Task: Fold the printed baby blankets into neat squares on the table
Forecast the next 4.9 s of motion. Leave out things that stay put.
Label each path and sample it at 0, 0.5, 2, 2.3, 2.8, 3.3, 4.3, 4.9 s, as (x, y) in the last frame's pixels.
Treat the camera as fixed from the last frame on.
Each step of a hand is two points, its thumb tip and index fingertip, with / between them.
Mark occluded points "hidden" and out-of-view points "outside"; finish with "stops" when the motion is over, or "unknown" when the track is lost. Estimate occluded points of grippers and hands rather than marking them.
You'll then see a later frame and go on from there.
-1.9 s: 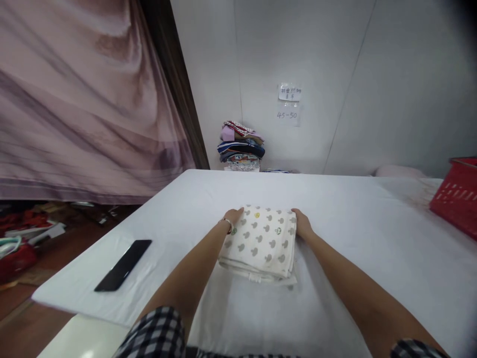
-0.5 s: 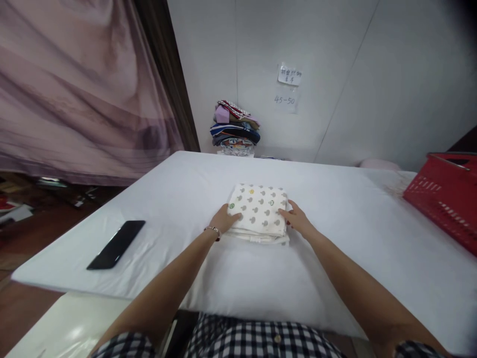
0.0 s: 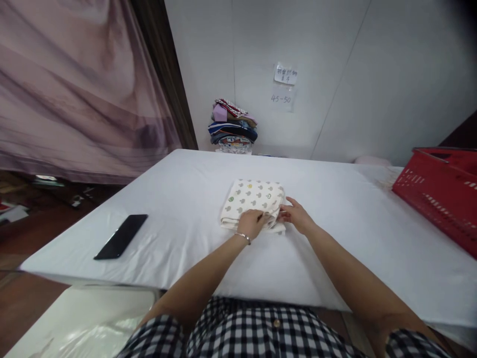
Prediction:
left hand: (267, 218)/(265, 222) (264, 213)/(259, 222) (269, 228)/(277, 221) (266, 225)/(267, 221) (246, 219)/(243, 209) (243, 206)/(240, 202) (234, 191)/(232, 194) (237, 193)/(233, 192)
right hand: (281, 206)/(286, 198) (276, 215)/(285, 208) (281, 218)/(287, 208) (281, 223)/(288, 209) (269, 213)/(268, 200) (261, 215)/(269, 204) (262, 196)/(273, 188) (262, 198)/(271, 189)

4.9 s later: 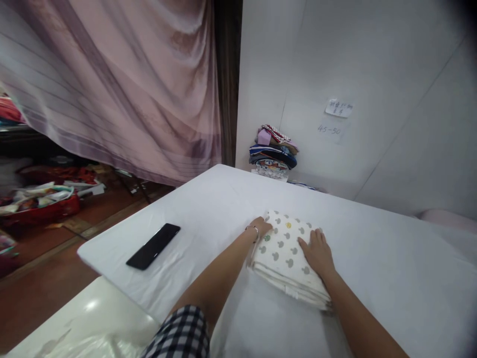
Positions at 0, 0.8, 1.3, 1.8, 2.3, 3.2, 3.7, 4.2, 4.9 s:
folded cream printed baby blanket: (291, 254) (293, 255) (294, 252) (294, 259) (298, 259) (311, 251) (301, 274) stops
left hand: (273, 226)/(267, 223) (287, 225)/(280, 213) (262, 242)/(258, 247) (266, 258)/(262, 260) (275, 250)/(275, 251) (233, 228)/(251, 234) (271, 252)/(261, 243) (266, 259)/(258, 256) (272, 281)/(262, 270)
right hand: (301, 241)/(313, 232) (299, 231)/(308, 223) (329, 281)/(335, 271) (340, 308)/(347, 286) (295, 295)/(296, 266) (352, 227)/(339, 206) (336, 274)/(333, 262) (345, 281)/(347, 270) (347, 296)/(354, 308)

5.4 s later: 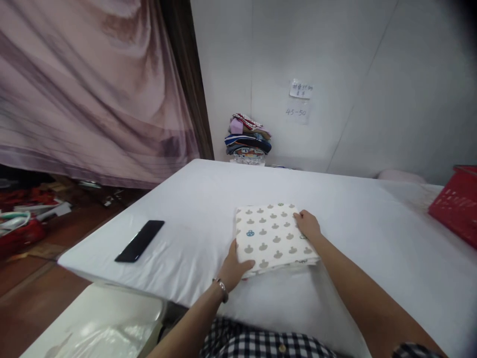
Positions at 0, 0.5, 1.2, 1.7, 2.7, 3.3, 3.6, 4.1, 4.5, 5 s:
folded cream printed baby blanket: (272, 237) (273, 237) (273, 236) (270, 168) (261, 232) stops
left hand: (253, 262)/(238, 240) (244, 226)/(238, 227) (248, 219)/(248, 224) (238, 180)/(235, 167) (266, 261)/(271, 250) (292, 228)/(286, 234) (289, 229)/(286, 235) (286, 223)/(286, 229) (288, 226)/(286, 231) (290, 225)/(286, 231)
right hand: (295, 214)/(297, 220) (295, 222)/(300, 228) (294, 218)/(289, 226) (301, 183)/(299, 171) (299, 234)/(297, 238) (295, 239)/(295, 231) (301, 234)/(301, 229) (295, 232)/(294, 232) (293, 231)/(289, 230) (300, 231)/(292, 229)

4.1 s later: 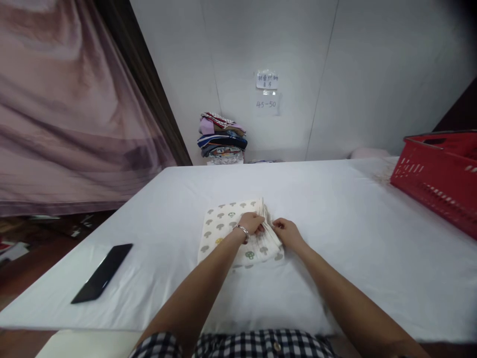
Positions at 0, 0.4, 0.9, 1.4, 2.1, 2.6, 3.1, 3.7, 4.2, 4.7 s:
left hand: (263, 220)/(264, 225) (265, 222)/(265, 228) (267, 222)/(264, 228) (263, 223)/(261, 228) (259, 222)/(257, 223) (269, 220)/(263, 224) (255, 217)/(253, 218) (268, 226)/(264, 224) (271, 216)/(266, 224) (230, 220)/(230, 215)

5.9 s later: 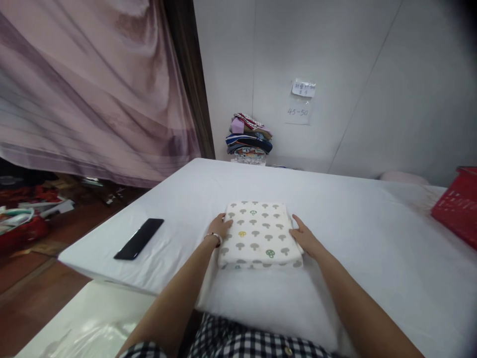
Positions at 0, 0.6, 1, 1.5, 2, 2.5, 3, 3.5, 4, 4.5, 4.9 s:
left hand: (230, 220)/(227, 215) (244, 227)/(236, 215) (245, 229)/(237, 217) (246, 229)/(238, 217) (249, 233)/(242, 220) (245, 265)/(247, 244) (223, 259)/(233, 245) (221, 262)/(224, 244) (241, 241)/(239, 223) (253, 228)/(246, 215) (251, 216)/(241, 205)
right hand: (290, 230)/(294, 216) (283, 218)/(289, 219) (286, 220)/(284, 225) (285, 219)/(282, 224) (286, 217)/(285, 222) (291, 235)/(298, 231) (293, 243)/(297, 226) (289, 247)/(294, 234) (267, 236)/(269, 218) (265, 221)/(273, 208) (269, 213)/(277, 204)

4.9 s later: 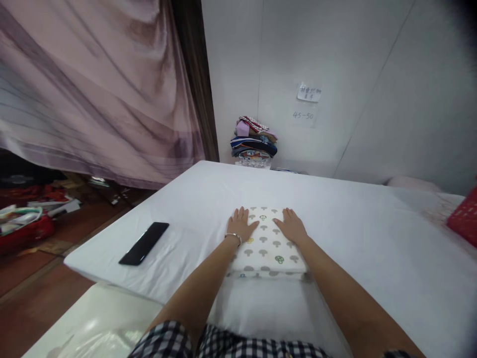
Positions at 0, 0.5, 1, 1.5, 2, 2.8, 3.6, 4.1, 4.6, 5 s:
folded cream printed baby blanket: (268, 239) (267, 241) (266, 244) (247, 241) stops
left hand: (258, 222)/(247, 210) (238, 239)/(232, 234) (230, 228)/(239, 232) (210, 237)/(203, 230) (274, 279)/(267, 248) (262, 284)/(271, 262) (267, 252)/(267, 235) (283, 256)/(275, 233) (269, 245)/(274, 229) (272, 249)/(278, 231)
right hand: (275, 219)/(283, 210) (299, 249)/(307, 238) (299, 254)/(292, 252) (266, 270)/(263, 258) (274, 266)/(267, 260) (287, 244)/(283, 244) (287, 241)/(285, 241) (284, 241)/(281, 239) (284, 242)/(282, 238) (288, 239)/(284, 238)

